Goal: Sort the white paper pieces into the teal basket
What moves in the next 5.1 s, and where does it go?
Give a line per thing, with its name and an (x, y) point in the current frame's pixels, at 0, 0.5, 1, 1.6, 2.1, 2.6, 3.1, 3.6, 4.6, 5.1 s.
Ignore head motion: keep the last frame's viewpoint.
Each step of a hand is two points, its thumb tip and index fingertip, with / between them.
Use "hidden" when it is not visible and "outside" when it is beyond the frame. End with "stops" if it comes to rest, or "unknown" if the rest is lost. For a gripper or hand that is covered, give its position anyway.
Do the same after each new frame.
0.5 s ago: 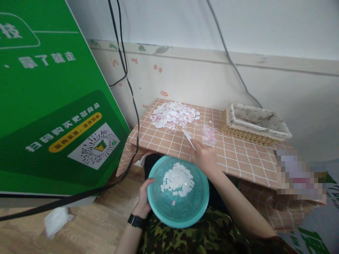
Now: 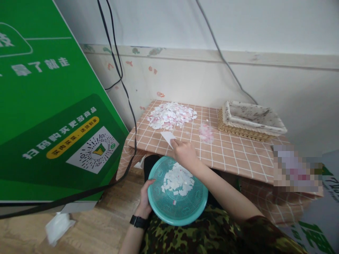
white scraper card: (170, 139) (187, 135) (159, 144) (186, 138) (174, 132) (198, 129) (191, 128) (189, 125) (188, 120) (187, 121)
right hand: (175, 148)/(173, 144) (192, 144)/(189, 137) (164, 153)/(161, 148) (192, 145)/(187, 138) (179, 140)/(176, 136) (201, 133)/(201, 136) (195, 131)/(195, 135) (192, 129)/(193, 133) (192, 122)/(193, 123) (190, 124)/(192, 127)

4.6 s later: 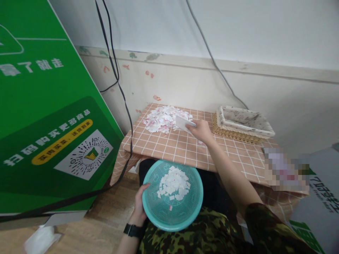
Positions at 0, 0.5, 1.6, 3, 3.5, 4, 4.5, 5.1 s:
right hand: (188, 125)/(189, 126) (187, 127)/(189, 130) (185, 128)/(184, 127) (188, 125)/(188, 126) (189, 125)/(188, 125) (195, 125)/(197, 126) (192, 129)/(194, 130) (192, 130)/(192, 131)

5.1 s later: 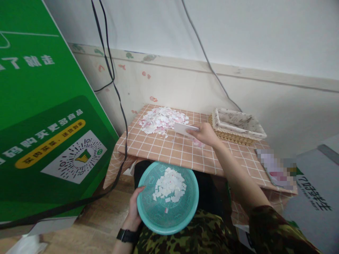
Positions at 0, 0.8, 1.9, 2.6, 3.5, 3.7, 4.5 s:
white scraper card: (185, 131) (187, 136) (195, 131) (204, 121) (197, 125) (198, 126) (190, 123)
right hand: (188, 132)/(189, 133) (189, 137)/(188, 138) (197, 131)/(197, 132) (206, 125)/(204, 122) (202, 127)/(201, 125) (201, 128)/(199, 126) (194, 125)/(193, 124)

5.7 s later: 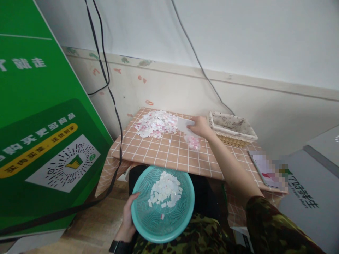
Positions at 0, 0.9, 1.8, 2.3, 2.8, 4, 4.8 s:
white scraper card: (185, 126) (184, 125) (185, 139) (183, 133) (180, 134) (176, 139) (172, 152)
left hand: (140, 195)/(143, 194) (140, 194)/(143, 194) (140, 195)/(142, 194) (140, 195)/(142, 193) (141, 195)/(143, 194) (141, 195)/(145, 194) (138, 190)/(142, 187)
right hand: (190, 126)/(189, 126) (190, 126)/(190, 126) (189, 139)/(188, 137) (186, 135)/(186, 134) (184, 137)/(182, 135) (181, 141)/(179, 141) (179, 154)/(173, 151)

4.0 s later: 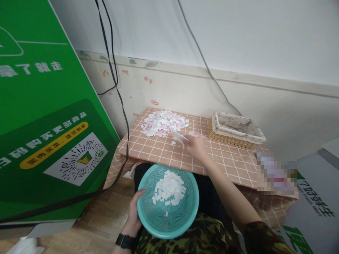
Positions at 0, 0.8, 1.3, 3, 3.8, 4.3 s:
teal plastic basket: (168, 201) (166, 195) (166, 196) (174, 196) (181, 199) (193, 199)
white scraper card: (181, 138) (177, 150) (176, 151) hidden (174, 124) (173, 127)
left hand: (146, 191)/(150, 190) (144, 186)/(147, 183) (143, 186)/(146, 185) (150, 184)/(155, 186) (155, 189)/(162, 189) (166, 186)/(172, 185)
right hand: (185, 140)/(183, 140) (183, 153)/(177, 150) (183, 154)/(177, 152) unknown

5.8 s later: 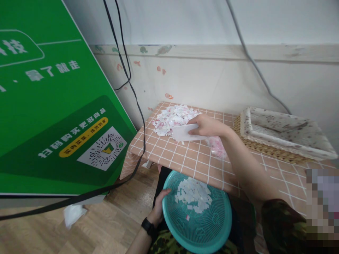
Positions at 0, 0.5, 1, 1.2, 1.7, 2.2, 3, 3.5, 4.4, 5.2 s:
teal plastic basket: (197, 211) (197, 211) (197, 211) (197, 210) (197, 210) (197, 210) (194, 208) (186, 207) (179, 206) (175, 205)
white scraper card: (186, 133) (192, 133) (195, 133) (200, 130) (195, 129) (191, 132) (202, 133) (196, 142) (195, 150) (192, 162)
left hand: (171, 189)/(177, 190) (170, 189)/(177, 189) (170, 189)/(177, 190) (170, 188)/(177, 190) (170, 189)/(177, 190) (170, 189)/(177, 190) (169, 188)/(173, 190) (161, 188)/(167, 189) (156, 188)/(158, 189) (151, 185)/(155, 186)
right hand: (193, 133)/(191, 133) (199, 133)/(198, 133) (199, 132)/(198, 132) (205, 130)/(204, 130) (200, 129)/(198, 129) (196, 132)/(195, 132) (207, 133)/(206, 132) (203, 146)/(200, 146) (203, 155)/(196, 150) (200, 166)/(192, 162)

